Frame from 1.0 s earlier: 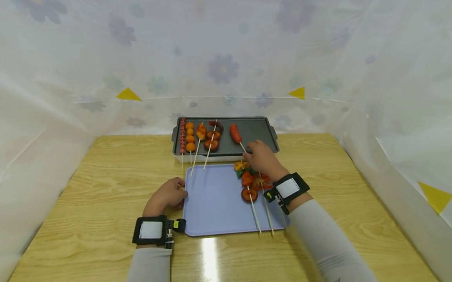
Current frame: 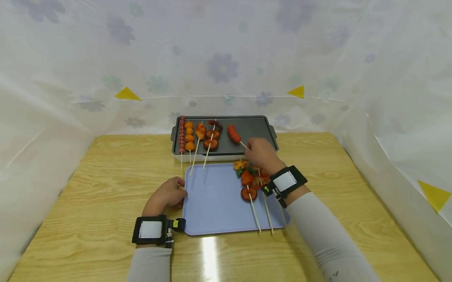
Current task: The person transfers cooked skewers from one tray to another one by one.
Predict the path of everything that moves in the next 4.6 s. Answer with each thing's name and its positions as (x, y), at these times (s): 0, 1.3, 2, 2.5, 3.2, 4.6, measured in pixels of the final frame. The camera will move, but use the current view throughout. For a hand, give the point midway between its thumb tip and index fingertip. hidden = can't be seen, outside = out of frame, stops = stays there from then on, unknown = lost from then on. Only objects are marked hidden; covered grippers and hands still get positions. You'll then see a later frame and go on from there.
red sausage skewer: (234, 135) (241, 139) (242, 139) (237, 149) (234, 163) (231, 175)
right hand: (250, 152) (247, 163) (248, 165) (245, 178) (243, 192) (242, 202)

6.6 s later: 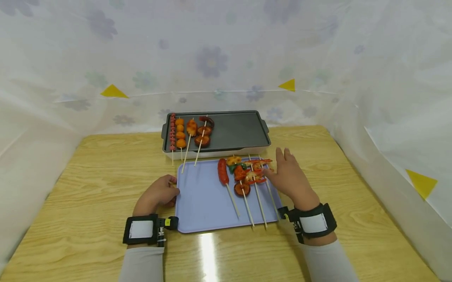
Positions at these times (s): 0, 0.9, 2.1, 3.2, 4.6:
left hand: (179, 188) (180, 189) (180, 188) (175, 179) (204, 146)
right hand: (272, 159) (274, 181) stops

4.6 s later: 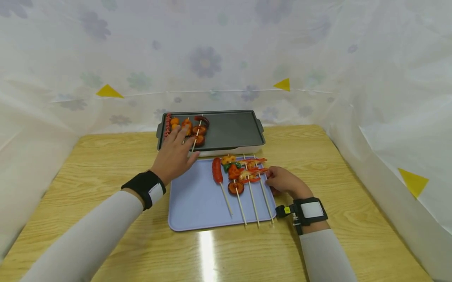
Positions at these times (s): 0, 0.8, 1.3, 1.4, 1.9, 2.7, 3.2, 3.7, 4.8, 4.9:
mushroom skewer: (199, 132) (199, 130) (198, 131) (198, 131) (198, 131) (197, 128) (199, 135) (197, 149) (200, 173) (200, 175)
left hand: (198, 146) (196, 152) (197, 155) (197, 155) (199, 160) (202, 160) (199, 170) (196, 185) (200, 209) (201, 211)

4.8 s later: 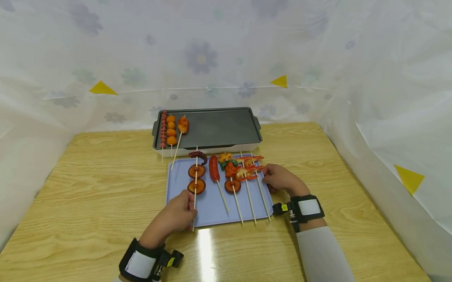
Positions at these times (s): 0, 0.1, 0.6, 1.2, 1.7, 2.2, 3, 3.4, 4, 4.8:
left hand: (197, 208) (197, 210) (201, 209) (204, 208) (198, 201) (196, 184) (191, 165) (192, 158) (188, 147) (181, 153)

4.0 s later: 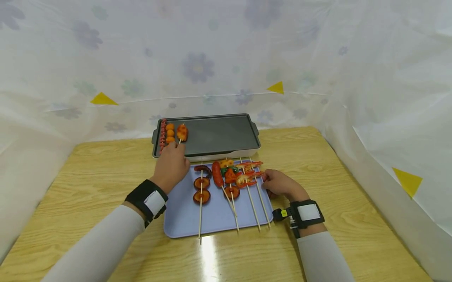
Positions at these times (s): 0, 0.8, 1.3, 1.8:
left hand: (187, 154) (180, 159) (177, 157) unknown

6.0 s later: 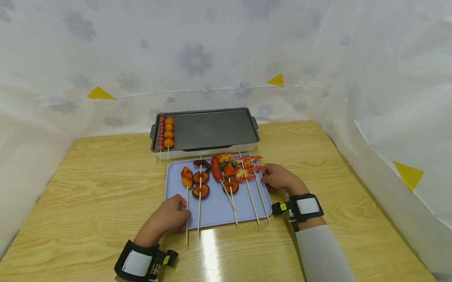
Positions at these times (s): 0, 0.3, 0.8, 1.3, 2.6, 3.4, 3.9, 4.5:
left hand: (189, 212) (187, 206) (184, 173) (187, 153) (169, 152) stops

